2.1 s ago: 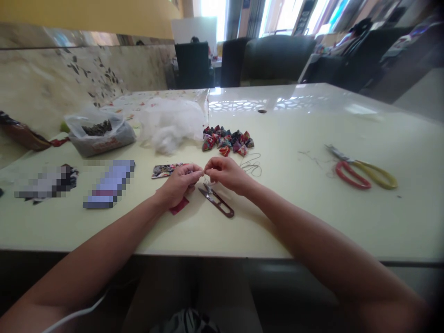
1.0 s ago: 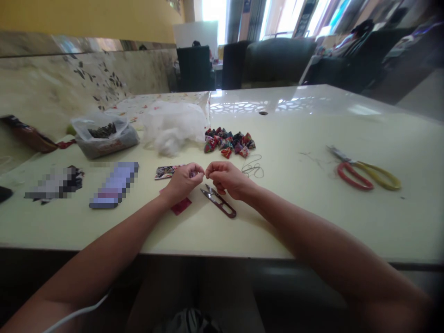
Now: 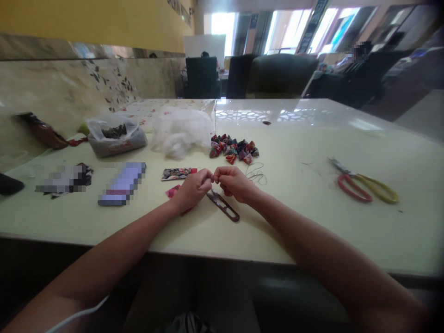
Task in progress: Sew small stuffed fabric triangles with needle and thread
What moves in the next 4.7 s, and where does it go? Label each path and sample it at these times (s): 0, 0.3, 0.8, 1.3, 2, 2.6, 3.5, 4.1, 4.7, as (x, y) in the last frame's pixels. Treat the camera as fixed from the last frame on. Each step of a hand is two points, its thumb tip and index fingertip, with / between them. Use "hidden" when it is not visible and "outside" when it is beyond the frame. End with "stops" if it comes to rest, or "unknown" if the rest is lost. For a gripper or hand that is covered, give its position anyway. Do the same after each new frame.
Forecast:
right hand: (220, 182)/(217, 181) (217, 184)/(215, 184) (222, 181)/(221, 177) (224, 181)/(222, 176) (225, 178)/(223, 173) (213, 176)/(218, 178) (216, 180)/(217, 178) (213, 178)/(216, 177) (217, 181)/(218, 179)

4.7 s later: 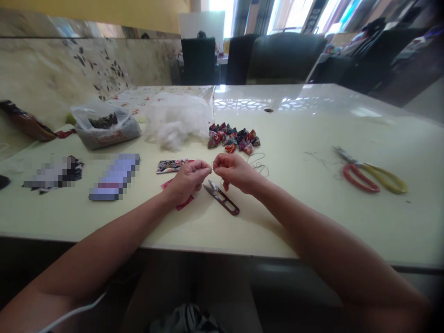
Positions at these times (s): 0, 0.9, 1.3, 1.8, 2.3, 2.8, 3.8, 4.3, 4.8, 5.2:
left hand: (213, 169)/(209, 173) (214, 169)/(206, 172) (213, 169)/(212, 169) (211, 174)/(210, 175) (213, 169)/(208, 174) (212, 169)/(207, 175) (211, 168)/(207, 174) (211, 167)/(207, 173) (206, 160)/(201, 165) (200, 157)/(196, 162)
right hand: (215, 173)/(217, 171) (211, 167)/(216, 168) (213, 163)/(219, 167) (214, 159)/(224, 163) (214, 167)/(218, 168) (213, 173)/(213, 176) (210, 173)/(213, 174) (207, 175)/(213, 176) (212, 174)/(216, 172) (212, 169)/(229, 168)

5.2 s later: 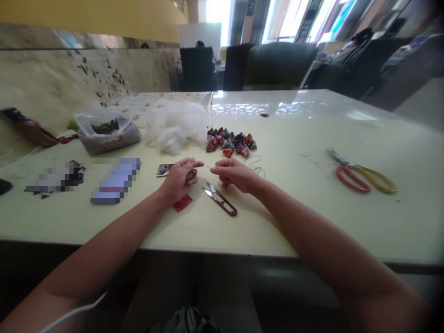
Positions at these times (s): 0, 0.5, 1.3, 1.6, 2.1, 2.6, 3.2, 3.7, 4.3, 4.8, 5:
dark sewing thread: (254, 166) (253, 167) (255, 168) (255, 168) (233, 170) (254, 165) stops
left hand: (199, 160)/(195, 165) (198, 159)/(189, 167) (208, 176)/(208, 175) (207, 175)/(206, 175) (209, 169)/(207, 172) (209, 167)/(207, 169) (210, 170)/(210, 174) (208, 169)/(208, 171) (212, 172)/(208, 175) (210, 168)/(208, 173) (210, 168)/(209, 173)
right hand: (210, 172)/(227, 171) (217, 170)/(229, 171) (220, 165)/(234, 167) (220, 167)/(230, 172) (226, 153)/(232, 154) (209, 167)/(209, 170) (216, 167)/(218, 171) (215, 168)/(217, 173) (213, 171)/(215, 174) (213, 170)/(215, 171) (213, 170)/(216, 170)

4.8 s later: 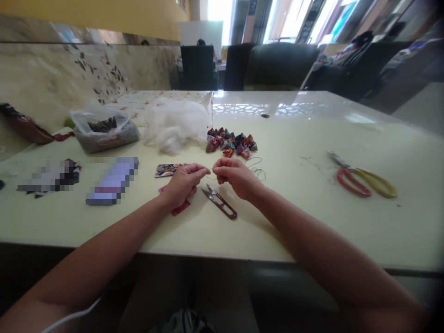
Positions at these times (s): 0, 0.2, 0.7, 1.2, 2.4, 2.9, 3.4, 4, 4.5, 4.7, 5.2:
left hand: (210, 170)/(209, 174) (210, 170)/(209, 174) (207, 169)/(207, 173) (212, 173)/(209, 178) (210, 170)/(206, 174) (206, 168)/(206, 171) (210, 169)/(208, 175) (205, 177)/(205, 178) (204, 176)/(206, 177) (204, 174)/(206, 176) (172, 150)/(168, 147)
right hand: (213, 171)/(216, 173) (213, 171)/(216, 171) (211, 172)/(215, 171) (212, 172)/(216, 170) (211, 175)/(211, 177) (211, 174)/(212, 177) (211, 173)/(213, 176) (214, 176)/(209, 180) (213, 178)/(208, 180) (212, 177)/(207, 179) (259, 144)/(261, 147)

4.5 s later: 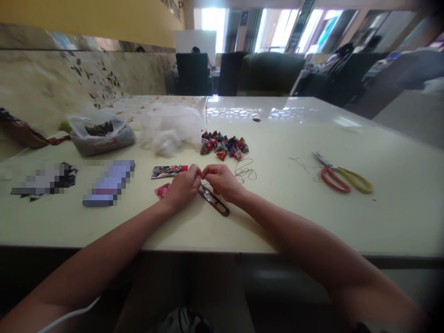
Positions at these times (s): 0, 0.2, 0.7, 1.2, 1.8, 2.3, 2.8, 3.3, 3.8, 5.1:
dark sewing thread: (245, 171) (245, 171) (247, 168) (257, 167) (258, 177) (250, 173) (249, 172) (252, 175) (264, 171) (255, 172)
small patterned fabric triangle: hidden hidden hidden hidden (175, 167) (170, 164) (172, 165) (169, 163) (165, 162) hidden
left hand: (198, 177)/(201, 177) (199, 175)/(201, 176) (168, 152)/(164, 149) unknown
right hand: (206, 178)/(202, 180) (206, 177)/(202, 179) (248, 146)/(250, 148) (341, 147)/(342, 148) (186, 169)/(185, 171) (172, 178)/(180, 172) (171, 176)/(175, 188) (178, 177)/(186, 184) (211, 140)/(217, 147) (194, 176)/(196, 182)

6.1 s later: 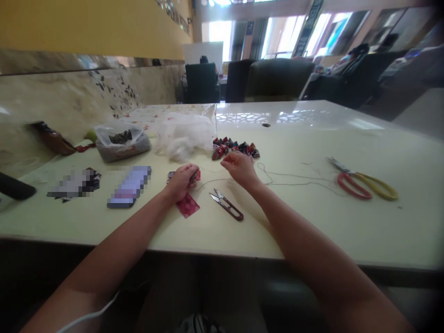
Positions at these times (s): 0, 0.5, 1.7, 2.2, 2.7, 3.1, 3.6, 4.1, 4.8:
brown thread snips: (227, 204) (227, 204) (227, 204) (222, 203) (218, 180) (214, 179) (212, 179) (211, 178) hidden
left hand: (201, 166)/(196, 173) (196, 161)/(198, 170) (202, 168)/(199, 171) (200, 167)/(198, 169) (199, 165)/(197, 168) (200, 165)/(197, 168) (205, 167)/(202, 170) (206, 167)/(203, 171) (194, 161)/(192, 163)
right hand: (220, 163)/(222, 165) (196, 182)/(202, 186) (243, 153)/(241, 155) (220, 201)/(219, 199) (214, 177)/(216, 175) (207, 162)/(206, 179) (207, 162)/(207, 179) (206, 162)/(209, 177) (202, 181)/(210, 185)

